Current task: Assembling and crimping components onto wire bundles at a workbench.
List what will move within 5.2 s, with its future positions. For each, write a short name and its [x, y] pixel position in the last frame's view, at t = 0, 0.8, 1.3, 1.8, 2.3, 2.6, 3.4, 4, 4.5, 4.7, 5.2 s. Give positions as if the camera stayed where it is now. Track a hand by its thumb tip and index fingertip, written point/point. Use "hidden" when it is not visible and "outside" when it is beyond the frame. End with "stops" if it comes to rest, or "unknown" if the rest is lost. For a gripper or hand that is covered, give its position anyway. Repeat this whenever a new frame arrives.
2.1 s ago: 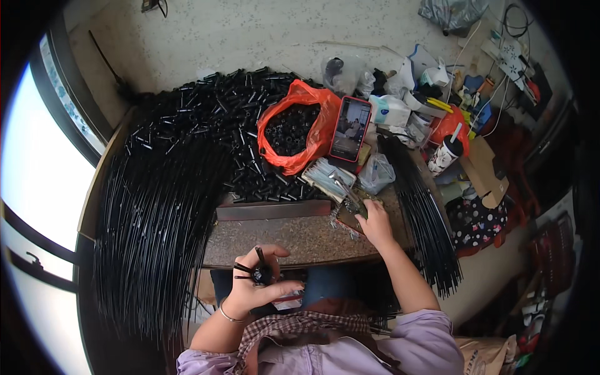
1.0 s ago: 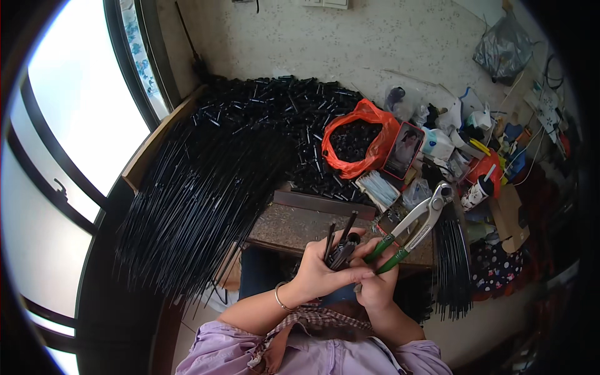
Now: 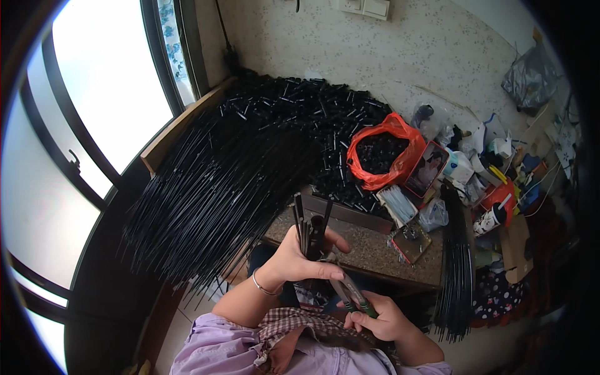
green-handled metal pincers: [351, 292] [354, 293] [355, 294] [393, 252] [391, 253] [406, 255] stops
bundle of black umbrella ribs: [312, 246] [320, 252] [325, 259] [324, 285] [287, 262] [369, 275] [354, 282] [376, 254] [374, 258] [366, 254] [333, 290]
black plastic ring cap: hidden hidden hidden hidden hidden hidden hidden hidden [392, 204] [381, 229] [354, 270]
left hand: [343, 277]/[344, 250] [356, 272]/[348, 248] [357, 276]/[350, 256] [365, 286]/[360, 232] [168, 180]/[181, 198] [272, 239]/[285, 246] [372, 264]/[374, 250] [366, 167]/[362, 162] [384, 202]/[392, 195] [373, 227]/[383, 219] [348, 266]/[356, 260]
right hand: [352, 315]/[342, 299] [353, 315]/[350, 294] [353, 315]/[355, 288] [386, 274]/[397, 262] [390, 273]/[402, 256] [477, 304]/[478, 258] [380, 262]/[381, 256] [410, 225]/[407, 220] [407, 233]/[404, 228] [388, 244]/[384, 238] [362, 275]/[365, 261]

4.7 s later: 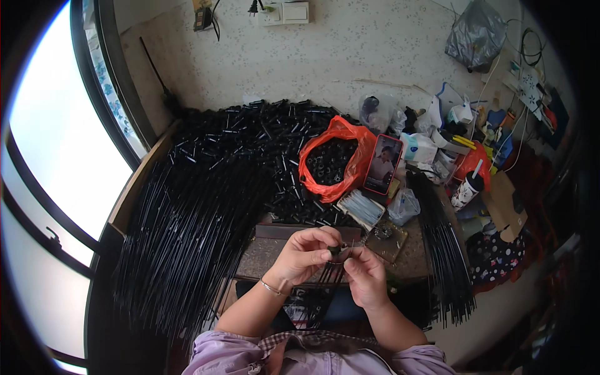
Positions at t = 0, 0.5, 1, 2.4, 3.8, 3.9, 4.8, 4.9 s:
green-handled metal pincers: [359, 277] [359, 277] [359, 277] [359, 277] [345, 278] [337, 276] [323, 291] [319, 299]
bundle of black umbrella ribs: [328, 277] [297, 322] [306, 312] [313, 319] [295, 296] [272, 280] [257, 289] [257, 286]
black plastic ring cap: [335, 250] [312, 299] [321, 289] [321, 299] [296, 283] [273, 269] [257, 282] [255, 278]
left hand: [326, 250]/[334, 240] [303, 299]/[311, 291] [309, 288]/[318, 283] [325, 308]/[331, 290] [308, 286]/[325, 276] [260, 253]/[297, 245] [275, 280]/[287, 263] [274, 279]/[288, 265]
right hand: [348, 262]/[344, 256] [323, 302]/[325, 287] [333, 292]/[335, 280] [328, 301]/[337, 280] [350, 300]/[348, 292] [351, 312]/[348, 305] [353, 293]/[357, 274] [343, 309]/[344, 292]

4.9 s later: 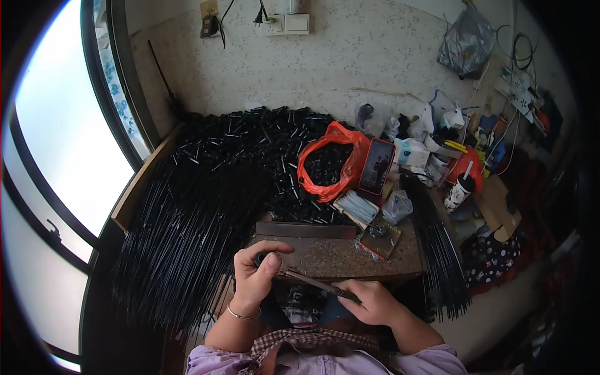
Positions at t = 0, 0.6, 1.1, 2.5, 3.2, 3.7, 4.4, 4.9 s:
green-handled metal pincers: [319, 284] [321, 301] [331, 295] [369, 221] [418, 217] [425, 257] [389, 256] [385, 277]
bundle of black umbrella ribs: [262, 266] [289, 269] [290, 274] [298, 268] [322, 291] [337, 309] [319, 294] [321, 290]
black plastic ring cap: [261, 259] [287, 259] [289, 263] [297, 263] [322, 287] [338, 306] [320, 287] [321, 284]
left hand: [279, 257]/[290, 249] [319, 282]/[313, 255] [328, 284]/[317, 256] [330, 270]/[318, 251] [350, 299]/[348, 265] [365, 317]/[360, 270] [352, 302]/[338, 256] [347, 299]/[339, 252]
right hand: [341, 296]/[343, 279] [338, 333]/[329, 327] [336, 320]/[327, 315] [380, 237]/[384, 230] [390, 234]/[397, 230] [368, 279]/[376, 271] [332, 292]/[346, 277] [329, 291]/[342, 278]

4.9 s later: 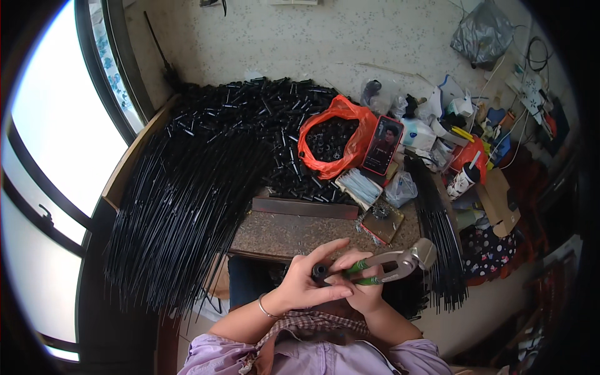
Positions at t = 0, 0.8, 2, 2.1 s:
green-handled metal pincers: [388, 266] [332, 287] [317, 271] [317, 263]
bundle of black umbrella ribs: [320, 277] [284, 268] [268, 263] [265, 261]
black plastic ring cap: [320, 271] [283, 259] [267, 254] [263, 253]
left hand: [347, 288]/[341, 237] [315, 262]/[308, 248] [301, 256]/[288, 236] [293, 252]/[281, 230]
right hand: [328, 279]/[342, 265] [345, 315]/[330, 299] [325, 295]/[322, 268] [325, 287]/[323, 261]

